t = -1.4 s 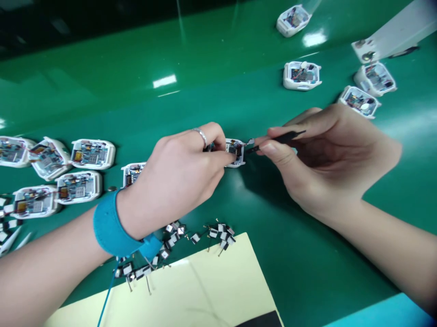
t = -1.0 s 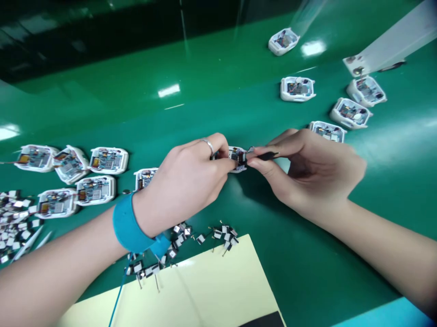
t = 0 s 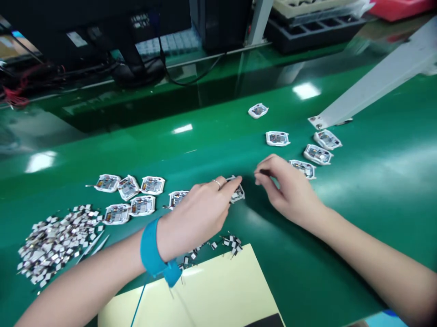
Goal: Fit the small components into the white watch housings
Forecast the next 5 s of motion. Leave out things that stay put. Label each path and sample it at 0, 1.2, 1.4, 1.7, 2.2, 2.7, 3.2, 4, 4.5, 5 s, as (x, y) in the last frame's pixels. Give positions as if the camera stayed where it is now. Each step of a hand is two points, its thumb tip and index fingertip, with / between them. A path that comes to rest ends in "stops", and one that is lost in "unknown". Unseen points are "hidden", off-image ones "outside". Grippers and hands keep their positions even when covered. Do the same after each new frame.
white watch housing: (236, 190) (230, 192) (231, 189) (230, 188) (229, 190) (227, 194) (210, 190) (100, 273) (107, 271) (8, 312)
black plastic pry stick: (264, 172) hidden hidden hidden hidden hidden hidden (253, 171) stops
left hand: (225, 198)/(241, 177) (232, 204)/(236, 144) (233, 201)/(231, 143) (235, 205)/(230, 142) (237, 208)/(228, 150) (234, 209)/(233, 158) (215, 203)/(218, 170) (100, 288)/(99, 254) (111, 289)/(108, 250) (12, 325)/outside
right hand: (257, 176)/(256, 180) (249, 180)/(225, 183) (250, 177)/(231, 180) (234, 173)/(230, 177) (235, 178)/(235, 181) (234, 183)/(229, 187) (242, 152)/(234, 151) (278, 171)/(277, 160) (325, 190)/(315, 184) (206, 228)/(199, 225)

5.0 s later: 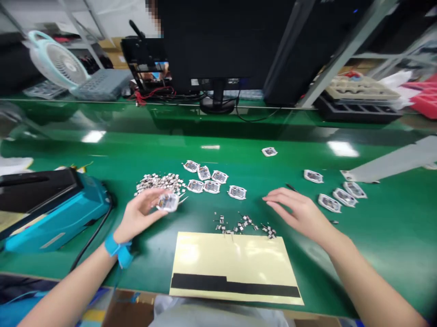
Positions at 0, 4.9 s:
white watch housing: (168, 202) (157, 143)
left hand: (167, 209)/(165, 190) (192, 167)/(196, 152)
right hand: (270, 202)/(263, 201) (280, 163)/(288, 159)

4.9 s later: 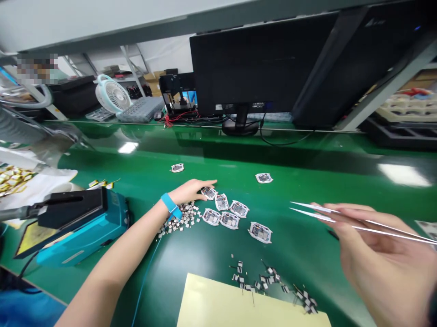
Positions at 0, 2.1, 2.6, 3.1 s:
silver tweezers: (358, 223) hidden hidden (328, 199)
white watch housing: (209, 193) (251, 247) (252, 252) (230, 208)
left hand: (209, 195)/(215, 179) (262, 264)/(243, 251) (259, 278)/(247, 249) (234, 223)/(225, 212)

